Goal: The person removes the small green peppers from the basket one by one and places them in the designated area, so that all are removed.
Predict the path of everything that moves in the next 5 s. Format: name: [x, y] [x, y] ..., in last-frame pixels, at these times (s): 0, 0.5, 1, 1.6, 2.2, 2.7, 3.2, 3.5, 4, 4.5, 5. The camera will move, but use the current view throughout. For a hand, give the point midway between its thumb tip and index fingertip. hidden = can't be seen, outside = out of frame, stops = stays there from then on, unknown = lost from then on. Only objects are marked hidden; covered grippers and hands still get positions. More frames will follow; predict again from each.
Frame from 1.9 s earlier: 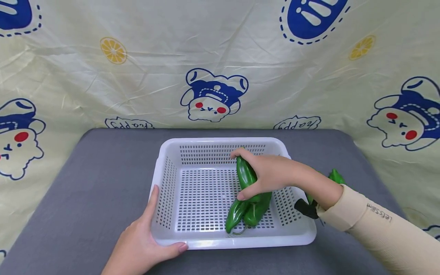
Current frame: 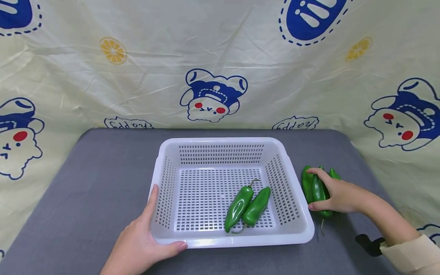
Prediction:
small green pepper: [320, 195] [315, 204] [314, 214] [314, 220] [316, 226] [316, 226] [316, 226] [316, 226] [316, 226] [316, 226] hidden
right hand: [313, 186] [309, 197] [302, 202] [303, 194] [316, 154] [286, 147] [261, 157] [248, 165] [239, 179] [239, 189] [238, 196]

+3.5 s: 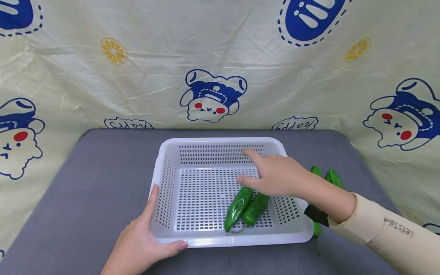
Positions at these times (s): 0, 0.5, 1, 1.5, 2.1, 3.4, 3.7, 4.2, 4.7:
small green pepper: [238, 208] [238, 208] [234, 210] [230, 207] [224, 203] [229, 204] stops
right hand: [247, 165] [239, 178] [239, 189] [238, 196] [226, 194] [224, 200] stops

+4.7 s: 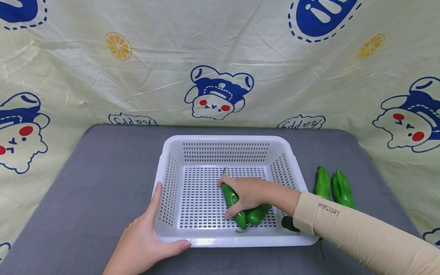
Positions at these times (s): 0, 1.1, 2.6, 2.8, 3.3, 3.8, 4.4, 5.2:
small green pepper: [234, 204] [232, 204] [304, 167] [318, 165] [330, 170] [322, 183] [312, 186] [308, 179]
right hand: [229, 199] [227, 199] [295, 157] [309, 153] [322, 160] [315, 174] [307, 174] [309, 145]

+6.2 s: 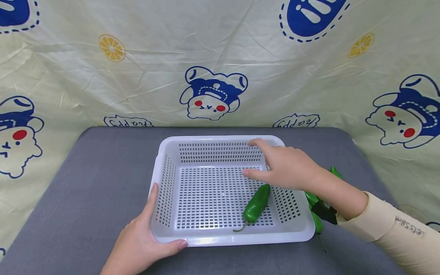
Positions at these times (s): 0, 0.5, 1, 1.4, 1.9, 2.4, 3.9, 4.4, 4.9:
small green pepper: [257, 203] [257, 203] [251, 214] [246, 211] [239, 201] [239, 195] [223, 190] [219, 187] [218, 187]
right hand: [253, 158] [246, 179] [249, 195] [246, 196] [242, 196] [242, 189] [222, 188] [217, 187] [216, 186]

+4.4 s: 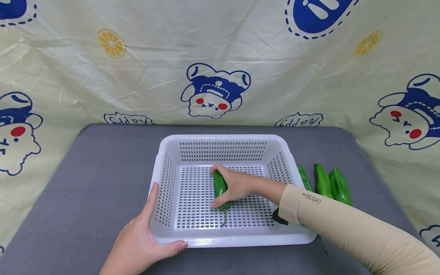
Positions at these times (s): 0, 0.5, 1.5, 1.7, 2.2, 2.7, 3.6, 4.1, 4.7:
small green pepper: [221, 189] [220, 188] [220, 188] [220, 188] [220, 188] [220, 188] [222, 184] [246, 175] [292, 161]
right hand: [218, 187] [217, 186] [218, 187] [218, 187] [218, 187] [219, 187] [220, 181] [241, 170] [288, 155]

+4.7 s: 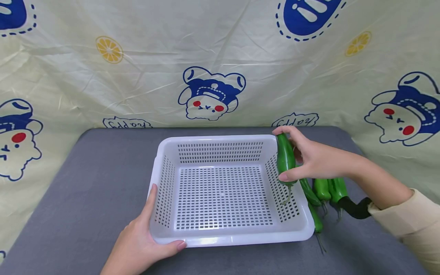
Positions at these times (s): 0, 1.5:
small green pepper: [286, 159] [303, 176]
right hand: [283, 154] [298, 171]

